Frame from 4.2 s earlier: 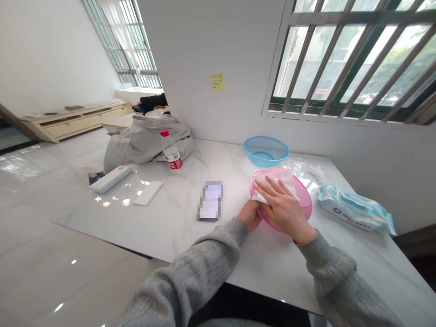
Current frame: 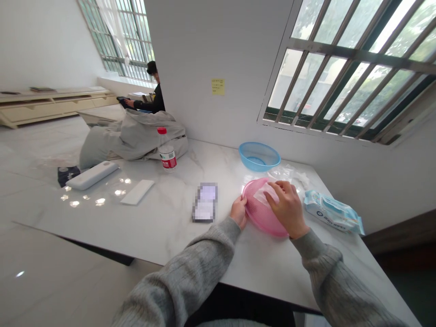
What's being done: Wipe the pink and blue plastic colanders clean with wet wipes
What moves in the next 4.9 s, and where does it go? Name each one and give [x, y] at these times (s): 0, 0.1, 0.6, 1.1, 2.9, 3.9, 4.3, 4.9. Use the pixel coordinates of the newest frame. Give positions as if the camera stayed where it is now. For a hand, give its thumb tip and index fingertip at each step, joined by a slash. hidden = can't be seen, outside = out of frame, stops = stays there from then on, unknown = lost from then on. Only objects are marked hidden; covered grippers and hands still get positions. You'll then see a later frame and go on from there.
pink plastic colander: [268, 207] [269, 207] [271, 209] [272, 208] [273, 213] [273, 212] [272, 212] [272, 216]
white wet wipe: [266, 194] [264, 193] [268, 204] [273, 202] [287, 195] [279, 191] [280, 191] [260, 195]
right hand: [267, 191]/[267, 184] [263, 195]/[264, 193] [266, 202]/[261, 202] [278, 181]/[276, 180] [285, 184]/[280, 189] [274, 184]/[272, 180] [277, 183]/[273, 184] [256, 185]/[251, 189]

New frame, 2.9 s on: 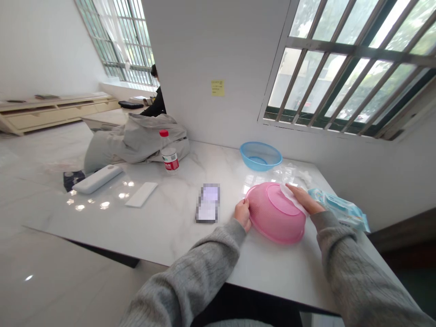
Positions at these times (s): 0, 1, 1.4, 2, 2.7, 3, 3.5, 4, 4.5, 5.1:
pink plastic colander: [276, 213] [276, 212] [276, 212] [276, 216] [276, 209] [274, 211] [272, 208] [277, 209] [278, 224] [279, 212]
white wet wipe: [290, 194] [282, 190] [283, 191] [263, 195] [275, 208] [279, 211] [297, 209] [292, 194] [263, 199] [277, 218]
right hand: [287, 183]/[283, 188] [277, 183]/[275, 179] [279, 183]/[275, 183] [258, 185]/[254, 189] [262, 218]/[249, 205] [278, 218]/[273, 200] [300, 201]/[293, 191] [292, 183]/[285, 186] [260, 191]/[257, 195] [270, 222]/[260, 207]

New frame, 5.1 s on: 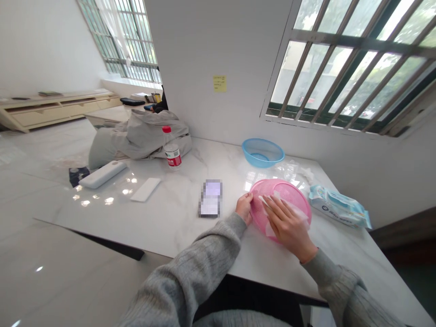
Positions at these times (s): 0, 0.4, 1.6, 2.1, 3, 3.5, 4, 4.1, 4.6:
pink plastic colander: [281, 208] [277, 209] [285, 187] [287, 198] [293, 201] [293, 200] [283, 196] stops
white wet wipe: [279, 213] [296, 215] [316, 201] [291, 204] [280, 226] [281, 227] [285, 224] [285, 223] [285, 219]
left hand: [257, 193]/[258, 194] [256, 191]/[257, 194] [262, 189]/[266, 184] [278, 215]/[290, 219] [265, 198]/[266, 185] [263, 200]/[263, 186] [260, 197]/[256, 184] stops
right hand: [272, 218]/[262, 203] [300, 215]/[296, 201] [329, 185]/[320, 176] [292, 204]/[283, 200] [276, 230]/[267, 216] [276, 236]/[268, 217] [285, 232]/[266, 219] [288, 228]/[267, 219] [289, 224]/[268, 217]

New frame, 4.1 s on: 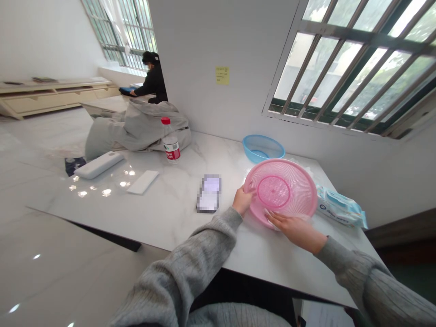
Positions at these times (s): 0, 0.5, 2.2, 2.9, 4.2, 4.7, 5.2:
pink plastic colander: [281, 193] [280, 191] [274, 190] [271, 185] [283, 201] [282, 203] [286, 195]
white wet wipe: [281, 220] [282, 217] [298, 217] [293, 206] [328, 203] [324, 211] [327, 199]
left hand: [257, 193]/[254, 181] [258, 191]/[254, 182] [243, 177]/[257, 175] [243, 179]/[255, 175] [246, 176]/[256, 178] unknown
right hand: [285, 225]/[264, 216] [286, 221]/[265, 214] [286, 223]/[285, 214] [284, 197]/[290, 206] [318, 191]/[310, 192] [316, 197]/[306, 192] [323, 185]/[311, 182]

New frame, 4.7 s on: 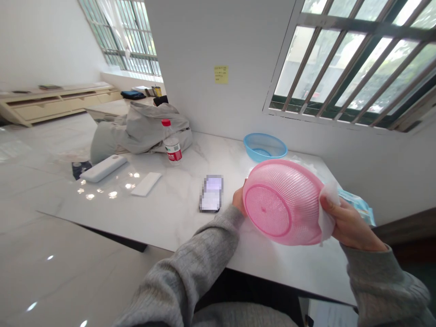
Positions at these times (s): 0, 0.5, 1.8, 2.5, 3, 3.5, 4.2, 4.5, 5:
pink plastic colander: [285, 202] [289, 194] [285, 180] [281, 186] [283, 183] [284, 184] [281, 180] [286, 180] [279, 180]
white wet wipe: [328, 209] [331, 197] [308, 201] [310, 200] [309, 200] [314, 201] [307, 197] [312, 199] [304, 199]
right hand: [320, 195]/[310, 190] [327, 182]/[315, 180] [315, 186]/[306, 181] [310, 188]/[304, 181] [313, 189]/[307, 182] [315, 189]/[310, 181] [313, 187]/[305, 180] [316, 187]/[310, 180] [308, 187]/[304, 181]

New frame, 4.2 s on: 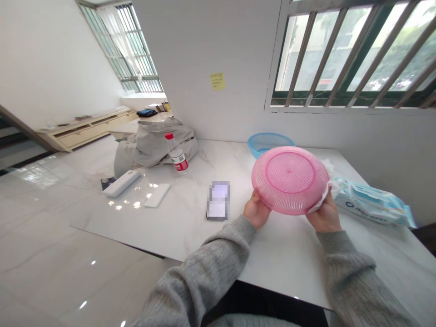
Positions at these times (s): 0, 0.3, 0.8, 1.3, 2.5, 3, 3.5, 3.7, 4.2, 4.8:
white wet wipe: [323, 197] [330, 199] [320, 199] [331, 201] [322, 197] [323, 198] [326, 198] [317, 197] [312, 199] [319, 198]
left hand: [261, 190]/[262, 185] [260, 188]/[266, 186] [257, 186]/[259, 183] [260, 186]/[266, 185] [284, 209]/[284, 205] [277, 199]/[277, 194] [266, 189]/[266, 189] [274, 196]/[274, 195] [277, 198]/[278, 196] [277, 196]/[278, 195]

